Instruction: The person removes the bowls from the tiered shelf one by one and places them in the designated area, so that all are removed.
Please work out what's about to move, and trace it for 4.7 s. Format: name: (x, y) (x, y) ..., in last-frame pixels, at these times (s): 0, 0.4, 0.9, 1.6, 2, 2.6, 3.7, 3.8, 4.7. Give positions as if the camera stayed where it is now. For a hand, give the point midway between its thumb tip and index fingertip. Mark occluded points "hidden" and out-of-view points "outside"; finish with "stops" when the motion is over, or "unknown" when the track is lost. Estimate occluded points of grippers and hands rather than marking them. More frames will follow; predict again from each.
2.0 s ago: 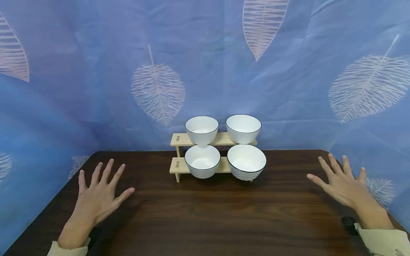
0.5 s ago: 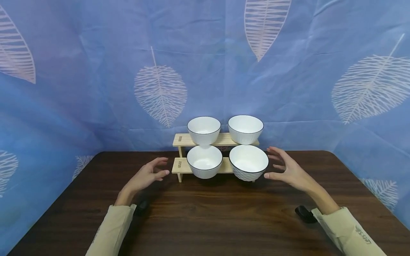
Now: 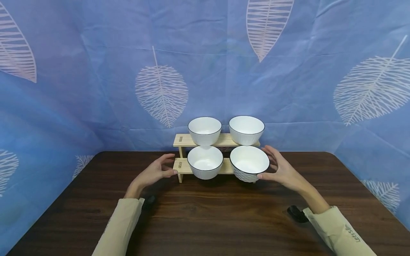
white bowl with dark rim and lattice pattern: (250, 164) (250, 164) (250, 163) (250, 172) (247, 179) (234, 190) (207, 207) (205, 208) (188, 205)
right hand: (266, 159) (263, 160) (260, 160) (260, 169) (257, 175) (246, 186) (218, 199) (216, 201) (201, 201)

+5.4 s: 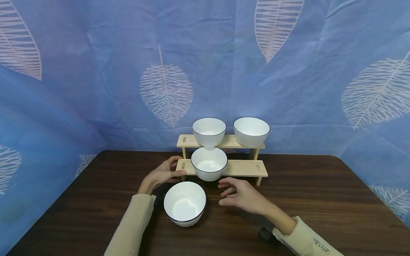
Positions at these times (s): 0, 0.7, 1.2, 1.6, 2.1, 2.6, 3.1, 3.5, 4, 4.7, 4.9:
white ceramic bowl with dark rim: (209, 164) (209, 164) (209, 164) (209, 164) (209, 164) (209, 164) (210, 166) (217, 168) (227, 172) (232, 180) (232, 184)
right hand: (223, 191) (236, 168) (233, 164) (229, 163) (225, 161) (218, 160) (219, 163) (227, 165) (237, 168) (241, 177) (240, 180)

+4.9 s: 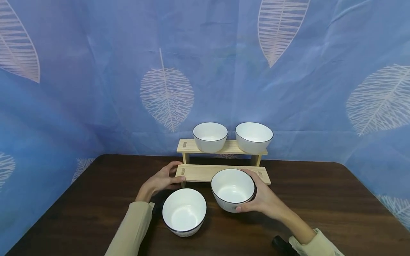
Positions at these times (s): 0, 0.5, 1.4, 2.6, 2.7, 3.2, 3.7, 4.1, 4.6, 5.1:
white ceramic bowl with dark rim: (233, 191) (234, 199) (231, 210) (226, 211) stops
right hand: (242, 187) (245, 195) (242, 207) (275, 152) (280, 148) (278, 141) (270, 139) (267, 136) stops

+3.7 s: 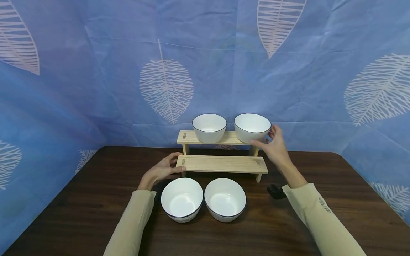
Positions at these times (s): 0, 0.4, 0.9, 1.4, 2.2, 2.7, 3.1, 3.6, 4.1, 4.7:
white ceramic bowl with dark rim: (252, 128) (253, 129) (252, 129) (254, 129) (259, 131) (262, 137) (266, 141) (269, 147) (271, 154) (274, 163)
right hand: (268, 131) (265, 128) (265, 126) (265, 126) (270, 128) (273, 133) (278, 138) (280, 144) (285, 150) (286, 160)

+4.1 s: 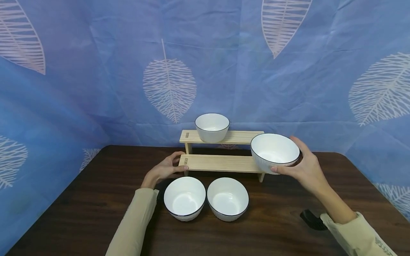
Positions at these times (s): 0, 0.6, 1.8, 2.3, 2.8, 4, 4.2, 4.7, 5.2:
white ceramic bowl with dark rim: (275, 154) (276, 163) (274, 184) (271, 197) (273, 202) (268, 202) stops
right hand: (288, 150) (290, 160) (290, 180) (287, 190) (290, 197) (274, 143) (269, 138) (257, 130) (243, 129)

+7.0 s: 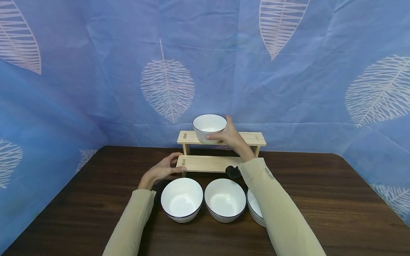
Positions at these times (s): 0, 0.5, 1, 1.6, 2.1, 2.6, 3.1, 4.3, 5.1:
white ceramic bowl with dark rim: (210, 129) (221, 123) (238, 123) (254, 129) (266, 131) (276, 139) (288, 148) (307, 162) (313, 174)
right hand: (221, 124) (229, 120) (250, 118) (264, 124) (277, 128) (286, 135) (299, 145) (320, 158) (325, 169)

